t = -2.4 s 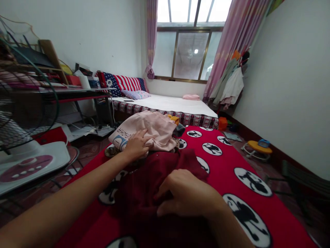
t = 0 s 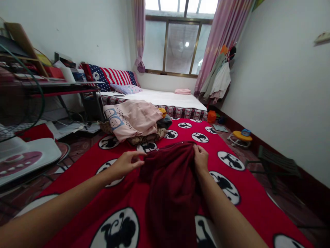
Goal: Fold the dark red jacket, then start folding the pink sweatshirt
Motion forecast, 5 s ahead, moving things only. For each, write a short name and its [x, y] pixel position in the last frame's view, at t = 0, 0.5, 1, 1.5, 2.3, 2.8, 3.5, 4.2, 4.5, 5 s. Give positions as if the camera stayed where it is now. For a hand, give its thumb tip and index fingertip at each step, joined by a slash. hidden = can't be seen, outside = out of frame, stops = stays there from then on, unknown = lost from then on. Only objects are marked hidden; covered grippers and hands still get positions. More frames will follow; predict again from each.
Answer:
dark red jacket: [173, 189] [176, 176] [181, 176] [200, 184] [206, 189] [192, 162] [189, 168] [166, 153] [174, 159] [173, 157]
left hand: [145, 163]/[148, 157] [156, 156]/[161, 153] [153, 150]/[155, 147] [159, 162]/[162, 155] [182, 157]/[190, 157] [169, 121]/[170, 123] [167, 168]/[167, 165] [127, 129]/[126, 121] [134, 155]/[149, 153] [136, 162]/[151, 161]
right hand: [194, 144]/[192, 149] [149, 237]/[155, 192] [203, 168]/[204, 166] [215, 175]/[219, 163] [229, 195]/[220, 180] [245, 142]/[242, 135] [208, 187]/[209, 186] [192, 189]/[187, 178] [202, 207]/[185, 182] [237, 188]/[225, 186]

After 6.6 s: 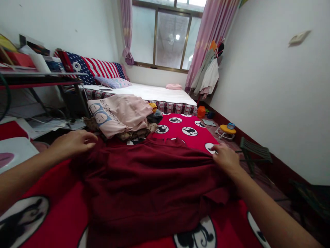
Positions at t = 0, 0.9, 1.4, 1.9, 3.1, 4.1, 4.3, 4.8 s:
dark red jacket: [155, 186] [165, 163] [168, 164] [168, 164] [167, 165] [171, 166] [168, 166] [167, 166]
left hand: [100, 140]/[101, 139] [155, 120]/[156, 113] [159, 163]/[161, 153] [160, 162]/[161, 153] [160, 162]/[161, 153] [158, 162]/[161, 154] [148, 164]/[154, 158] [101, 185]/[122, 183]
right hand: [213, 153]/[210, 151] [190, 124]/[192, 117] [183, 158]/[185, 150] [185, 158]/[185, 153] [237, 159]/[227, 152] [228, 145]/[226, 137] [223, 180]/[210, 179] [224, 196]/[209, 190]

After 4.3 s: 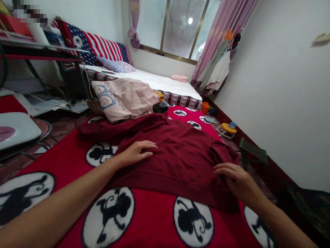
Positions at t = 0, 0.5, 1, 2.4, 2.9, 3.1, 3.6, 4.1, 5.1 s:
dark red jacket: [173, 157] [171, 157] [172, 163] [167, 169] [168, 170] [168, 170] [166, 167] [196, 170] [195, 173]
left hand: [153, 153]/[158, 148] [106, 168]/[126, 169] [111, 193]/[124, 188] [152, 126]/[151, 123] [164, 144]/[163, 135] [150, 154]/[152, 142] [96, 144]/[101, 134] [151, 81]/[151, 86] [140, 179]/[147, 156]
right hand: [226, 176]/[213, 174] [223, 191]/[210, 183] [247, 197]/[237, 190] [197, 135]/[198, 134] [183, 140]/[186, 131] [187, 138]/[191, 134] [177, 143]/[175, 139] [167, 164]/[163, 161] [176, 152]/[176, 150]

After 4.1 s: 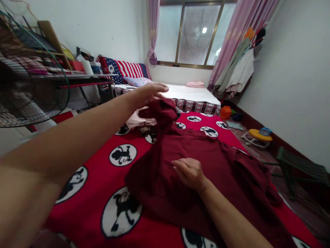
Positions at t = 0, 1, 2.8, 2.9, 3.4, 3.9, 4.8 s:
dark red jacket: [201, 176] [204, 180] [209, 179] [211, 182] [201, 182] [198, 179] [205, 171]
left hand: [159, 93]/[161, 96] [149, 180]/[157, 160] [180, 240]/outside [166, 238]/[169, 247] [154, 168]/[152, 171] [166, 191]/[168, 170] [191, 180]/[197, 176]
right hand: [174, 168]/[170, 165] [184, 157]/[185, 155] unknown

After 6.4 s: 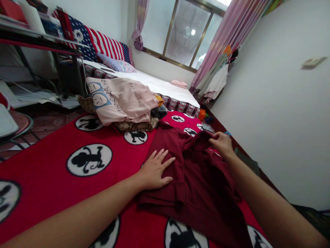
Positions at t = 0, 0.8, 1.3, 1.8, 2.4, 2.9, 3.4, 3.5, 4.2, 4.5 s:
dark red jacket: [196, 179] [194, 178] [192, 177] [195, 177] [192, 179] [191, 171] [190, 180] [190, 179] [185, 176] [188, 177]
left hand: [172, 180]/[175, 159] [167, 165]/[163, 169] [165, 157]/[163, 164] [158, 195]/[165, 187] [161, 159]/[164, 161] [159, 161]/[163, 162] [159, 159]/[165, 151] [158, 158]/[163, 147] [157, 156]/[159, 141] [158, 157]/[162, 143]

